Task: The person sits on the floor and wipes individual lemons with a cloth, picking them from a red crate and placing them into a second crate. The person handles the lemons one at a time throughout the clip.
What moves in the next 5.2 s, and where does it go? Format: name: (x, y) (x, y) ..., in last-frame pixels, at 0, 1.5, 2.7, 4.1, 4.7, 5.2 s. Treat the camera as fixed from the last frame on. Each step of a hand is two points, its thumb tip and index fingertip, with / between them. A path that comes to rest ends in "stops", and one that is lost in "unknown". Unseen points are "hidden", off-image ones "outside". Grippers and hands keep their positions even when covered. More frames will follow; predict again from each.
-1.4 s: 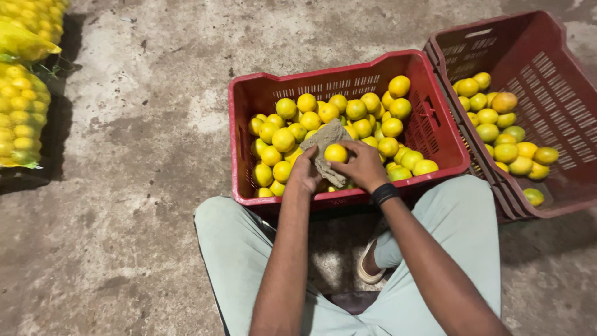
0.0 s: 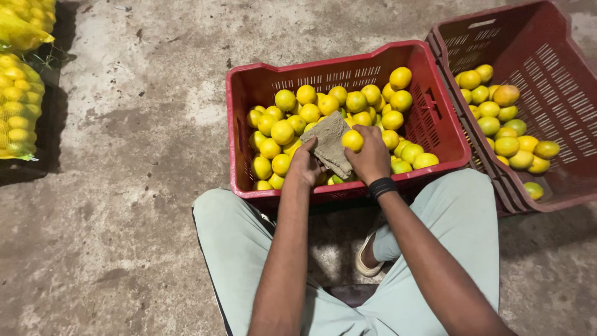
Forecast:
grey-brown cloth: (329, 143) (327, 139) (326, 142) (343, 149) (331, 142) (333, 140)
yellow lemon: (353, 141) (333, 153) (339, 149) (512, 122) stops
yellow lemon: (355, 102) (355, 102) (355, 102) (357, 105) (337, 162) (332, 165)
right hand: (343, 149)/(353, 127) (333, 160)/(335, 138) (332, 160)/(338, 137) (357, 115)/(356, 97) (339, 171)/(340, 152) (332, 172)/(335, 152)

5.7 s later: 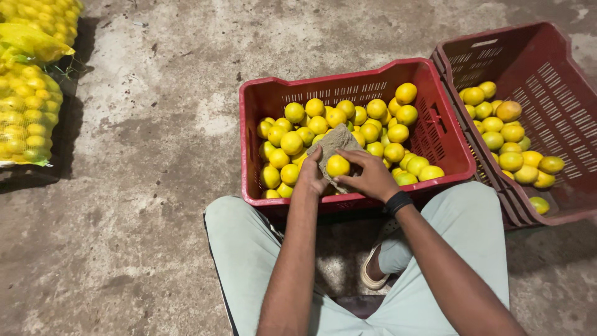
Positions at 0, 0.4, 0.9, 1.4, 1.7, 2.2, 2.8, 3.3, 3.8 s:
yellow lemon: (338, 166) (347, 154) (345, 154) (344, 157) (343, 155) (349, 154) (338, 161) (335, 164) (339, 160)
right hand: (336, 181)/(335, 150) (345, 170)/(349, 142) (342, 168)/(352, 142) (343, 170)/(348, 144) (345, 157)/(351, 141) (343, 167)/(354, 139) (336, 175)/(339, 149) (336, 177)/(338, 154) (338, 174)/(341, 148)

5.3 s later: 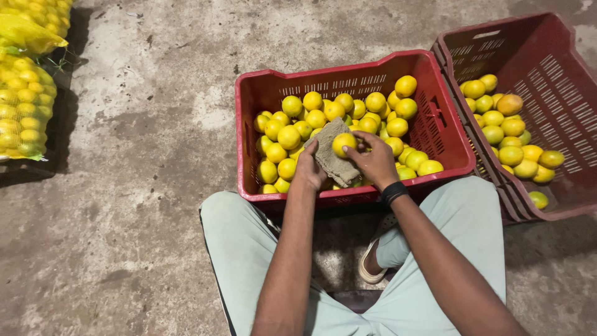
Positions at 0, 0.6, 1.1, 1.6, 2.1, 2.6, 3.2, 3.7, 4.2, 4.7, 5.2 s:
yellow lemon: (344, 145) (345, 146) (351, 147) (347, 146) (344, 150) (339, 157) (336, 152) (342, 149) (345, 147) (345, 145) (341, 150)
right hand: (344, 151)/(353, 133) (338, 159)/(348, 133) (342, 155)/(358, 136) (339, 157)/(348, 130) (340, 162)/(346, 136) (336, 169)/(336, 145) (339, 155)/(341, 134) (339, 154)/(346, 136) (340, 151)/(350, 131) (346, 146)/(353, 130) (346, 150)/(348, 128)

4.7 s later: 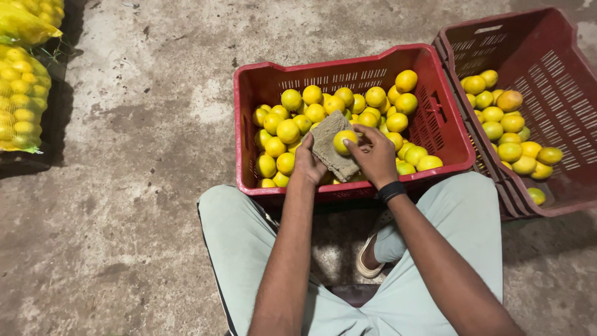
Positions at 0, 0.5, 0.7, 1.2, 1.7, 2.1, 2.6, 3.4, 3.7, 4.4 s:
right hand: (346, 143)/(354, 127) (346, 147)/(349, 124) (342, 163)/(337, 134) (343, 154)/(345, 127) (343, 144)/(347, 128) (337, 150)/(341, 131) (336, 159)/(345, 127) (341, 155)/(350, 131) (338, 162)/(342, 133) (340, 158)/(345, 134)

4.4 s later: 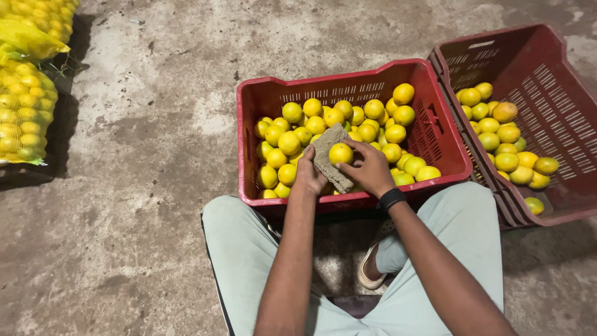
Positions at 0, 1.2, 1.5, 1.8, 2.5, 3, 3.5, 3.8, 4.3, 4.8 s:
grey-brown cloth: (329, 153) (330, 157) (331, 155) (331, 155) (329, 155) (332, 151) (341, 157) (342, 158) (342, 157) (330, 154)
yellow lemon: (340, 155) (345, 150) (347, 152) (347, 154) (341, 156) (339, 157) (398, 116) (491, 109) hidden hidden
yellow lemon: (334, 118) (334, 118) (334, 118) (334, 118) (334, 118) (334, 118) (334, 118) (334, 118) (332, 115) (345, 147)
right hand: (339, 166)/(343, 142) (342, 164)/(345, 139) (340, 164)/(349, 138) (340, 167)/(345, 140) (338, 167)/(344, 137) (338, 163)/(343, 139) (404, 124)/(393, 111) (388, 112)/(387, 103) (340, 120)/(330, 108) (345, 160)/(346, 137)

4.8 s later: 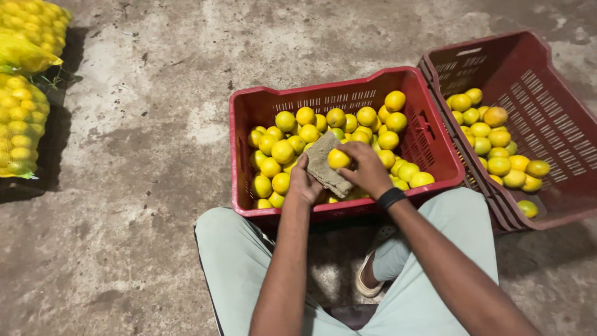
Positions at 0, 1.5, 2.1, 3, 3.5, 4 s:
yellow lemon: (339, 159) (333, 164) (330, 169) (337, 160) (338, 162) (327, 155)
right hand: (339, 170)/(340, 147) (329, 174)/(333, 150) (325, 181)/(327, 152) (332, 170)/(339, 144) (328, 173)/(339, 147) (327, 173)/(334, 144)

